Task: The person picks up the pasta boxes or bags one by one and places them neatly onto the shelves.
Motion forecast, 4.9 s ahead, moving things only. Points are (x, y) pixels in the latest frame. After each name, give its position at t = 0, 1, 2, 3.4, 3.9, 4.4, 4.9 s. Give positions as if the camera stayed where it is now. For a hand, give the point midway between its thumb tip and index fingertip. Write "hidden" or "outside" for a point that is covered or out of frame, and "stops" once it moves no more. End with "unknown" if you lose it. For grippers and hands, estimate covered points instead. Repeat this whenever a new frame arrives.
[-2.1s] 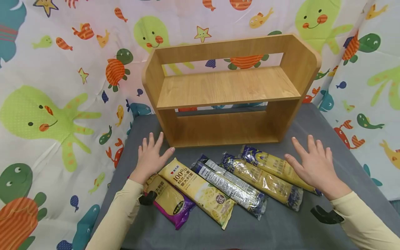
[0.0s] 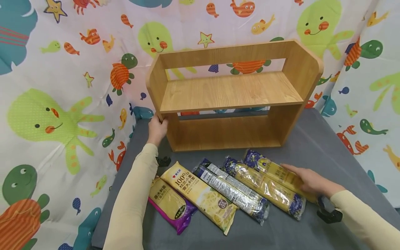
yellow spaghetti bag with blue ends: (280, 174) (280, 169) (189, 103) (178, 98) stops
right hand: (290, 175) (286, 169) (192, 101) (274, 109) (294, 156) (265, 183) (267, 188)

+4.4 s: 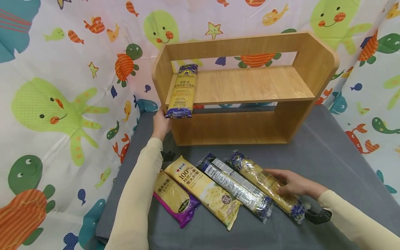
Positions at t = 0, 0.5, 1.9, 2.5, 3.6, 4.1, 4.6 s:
clear spaghetti bag with blue ends: (267, 185) (268, 186) (245, 115) (213, 90) (209, 89) stops
right hand: (270, 180) (272, 185) (248, 111) (216, 85) (213, 84) (260, 100) (299, 142)

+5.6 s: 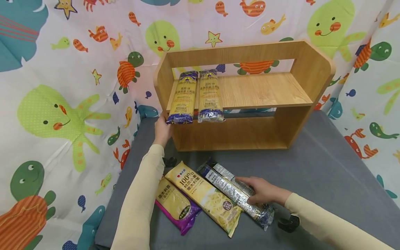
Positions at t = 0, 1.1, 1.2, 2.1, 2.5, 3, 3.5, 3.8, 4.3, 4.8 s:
spaghetti bag with white printed labels: (236, 192) (257, 202) (263, 204) (315, 159) (282, 111) (243, 98) (234, 93) stops
right hand: (242, 189) (263, 202) (269, 204) (318, 156) (284, 105) (245, 93) (236, 89) (234, 90) (242, 82) (273, 108)

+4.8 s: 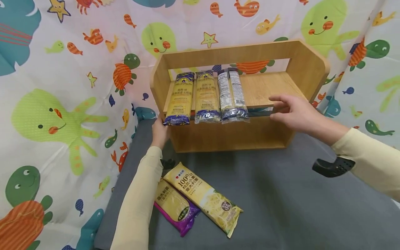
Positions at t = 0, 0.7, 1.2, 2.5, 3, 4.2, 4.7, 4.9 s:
cream 100% pasta bag: (203, 199) (203, 199) (203, 198) (231, 208) (279, 203) (277, 116) (262, 96) (259, 93)
right hand: (269, 108) (235, 168) (214, 184) (232, 202) (277, 200) (276, 102) (262, 88) (260, 87)

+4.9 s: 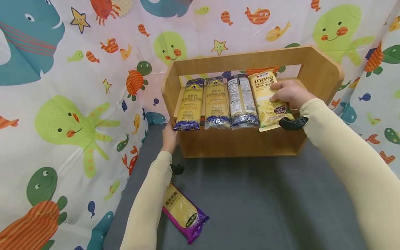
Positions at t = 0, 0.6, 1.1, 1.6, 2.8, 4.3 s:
purple pasta bag: (178, 207) (178, 207) (178, 207) (178, 207) (178, 207) (223, 213)
right hand: (271, 93) (270, 92) (291, 100) (315, 163) (187, 200) (233, 216)

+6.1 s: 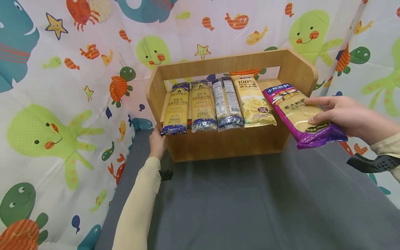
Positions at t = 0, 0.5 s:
purple pasta bag: (300, 115) (282, 99)
right hand: (301, 108) (288, 98)

